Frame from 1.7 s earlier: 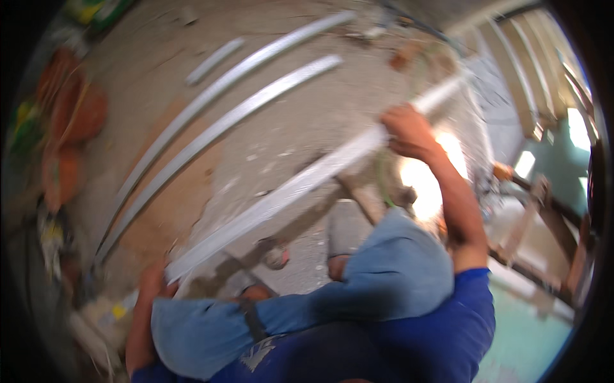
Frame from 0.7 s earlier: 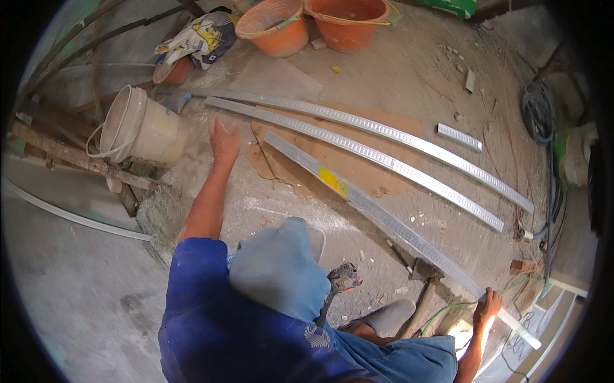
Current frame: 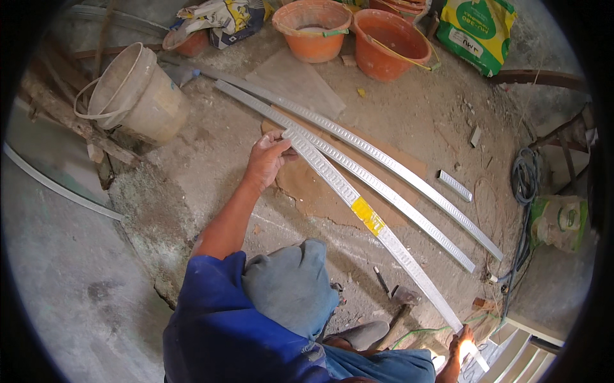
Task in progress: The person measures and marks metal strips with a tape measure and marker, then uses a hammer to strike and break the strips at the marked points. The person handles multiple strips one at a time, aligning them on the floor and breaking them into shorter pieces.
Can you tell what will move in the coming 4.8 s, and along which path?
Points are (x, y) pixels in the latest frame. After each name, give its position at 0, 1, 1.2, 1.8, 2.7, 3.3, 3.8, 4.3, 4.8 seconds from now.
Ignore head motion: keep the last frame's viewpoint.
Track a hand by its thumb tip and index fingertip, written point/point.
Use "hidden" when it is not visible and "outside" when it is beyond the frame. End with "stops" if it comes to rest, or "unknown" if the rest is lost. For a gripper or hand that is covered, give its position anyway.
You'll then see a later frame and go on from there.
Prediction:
long metal strip with yellow label: (387, 237) (388, 247) (404, 249) (451, 276) (438, 275) (406, 258) (407, 271) (419, 296) (421, 296)
left hand: (286, 142)/(288, 132) (278, 132)/(284, 126) (320, 162)/(325, 152) (388, 222)/(412, 176) (377, 222)/(386, 187) (349, 196)/(351, 175) (281, 147)/(278, 124) (322, 191)/(337, 182) (277, 195)/(289, 178)
right hand: (454, 337)/(463, 326) (451, 337)/(459, 327) (450, 326)/(461, 318) (454, 337)/(470, 330) (457, 336)/(465, 327) (453, 330)/(456, 320) (421, 299)/(424, 295) (398, 281)/(402, 275) (389, 286)/(394, 276)

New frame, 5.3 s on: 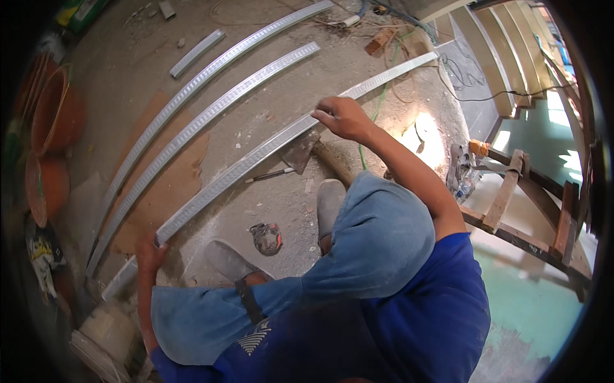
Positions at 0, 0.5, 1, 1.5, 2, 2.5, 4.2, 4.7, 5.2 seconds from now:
long metal strip with yellow label: (257, 156) (263, 145) (263, 145) (263, 145) (263, 145) (263, 145) hidden hidden (91, 169)
orange and black tape measure: (266, 238) (266, 238) (267, 237) (238, 173) (243, 185) (249, 192) (119, 208) (65, 231) (102, 271)
left hand: (165, 249)/(155, 233) (172, 205)/(173, 183) (230, 210)/(226, 193) (242, 176)/(229, 164) (257, 198)/(240, 162) (234, 169)/(251, 179) (129, 217)/(97, 28) (56, 224)/(33, 170) (107, 277)/(93, 268)
right hand: (311, 119)/(313, 112) (296, 209)/(283, 201) (278, 238)/(256, 230) (254, 177)/(246, 176) (256, 167)/(242, 156) (259, 204)/(245, 179) unknown

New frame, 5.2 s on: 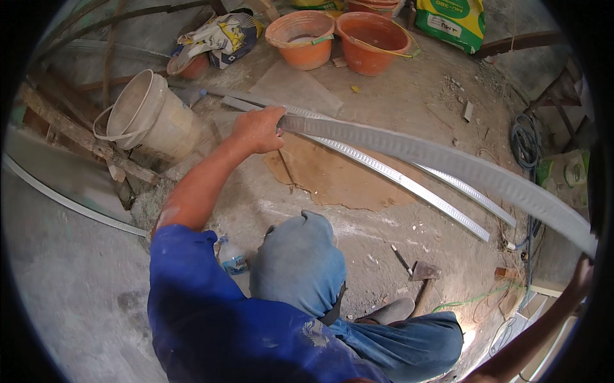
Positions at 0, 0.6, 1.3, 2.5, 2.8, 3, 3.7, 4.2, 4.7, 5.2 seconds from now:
long metal strip with yellow label: (460, 165) (458, 256) (440, 272) (432, 270) (435, 272) (441, 276) (449, 283) (448, 283) (432, 270) (428, 262)
orange and black tape measure: (279, 127) (298, 148) (385, 230) (354, 228) (356, 229) (378, 239) (374, 235) (371, 228) (367, 230) (355, 221)
left hand: (276, 135)/(278, 115) (297, 162)/(309, 139) (393, 245)/(392, 228) (369, 239)/(362, 234) (373, 237)/(364, 236) (397, 246)/(385, 244) (391, 244)/(380, 243) (387, 237)/(376, 235) (386, 239)/(374, 236) (377, 231)/(366, 225)

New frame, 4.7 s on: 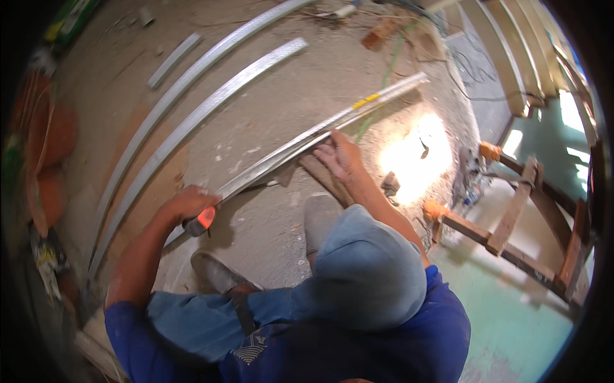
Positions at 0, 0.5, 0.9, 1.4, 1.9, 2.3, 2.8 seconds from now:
long metal strip with yellow label: (288, 153) (275, 155) (272, 163) (268, 169) (260, 158) (253, 149) (256, 146)
orange and black tape measure: (201, 221) (190, 227) (157, 262) (158, 268) (162, 245) (155, 233) (156, 231)
black and white marker: (261, 186) (261, 186) (261, 186) (261, 186) (261, 186) (250, 189) (313, 167)
left hand: (219, 200)/(214, 209) (208, 206)/(204, 209) (167, 241)/(163, 234) (171, 247)/(166, 245) (176, 223)/(168, 222) (171, 211)/(160, 209) (173, 211)/(162, 208)
right hand: (332, 127)/(328, 133) (336, 116)/(334, 119) (424, 79)/(415, 79) (412, 77)/(404, 79) (366, 109)/(360, 112) (267, 196)/(260, 189) (309, 171)/(314, 164)

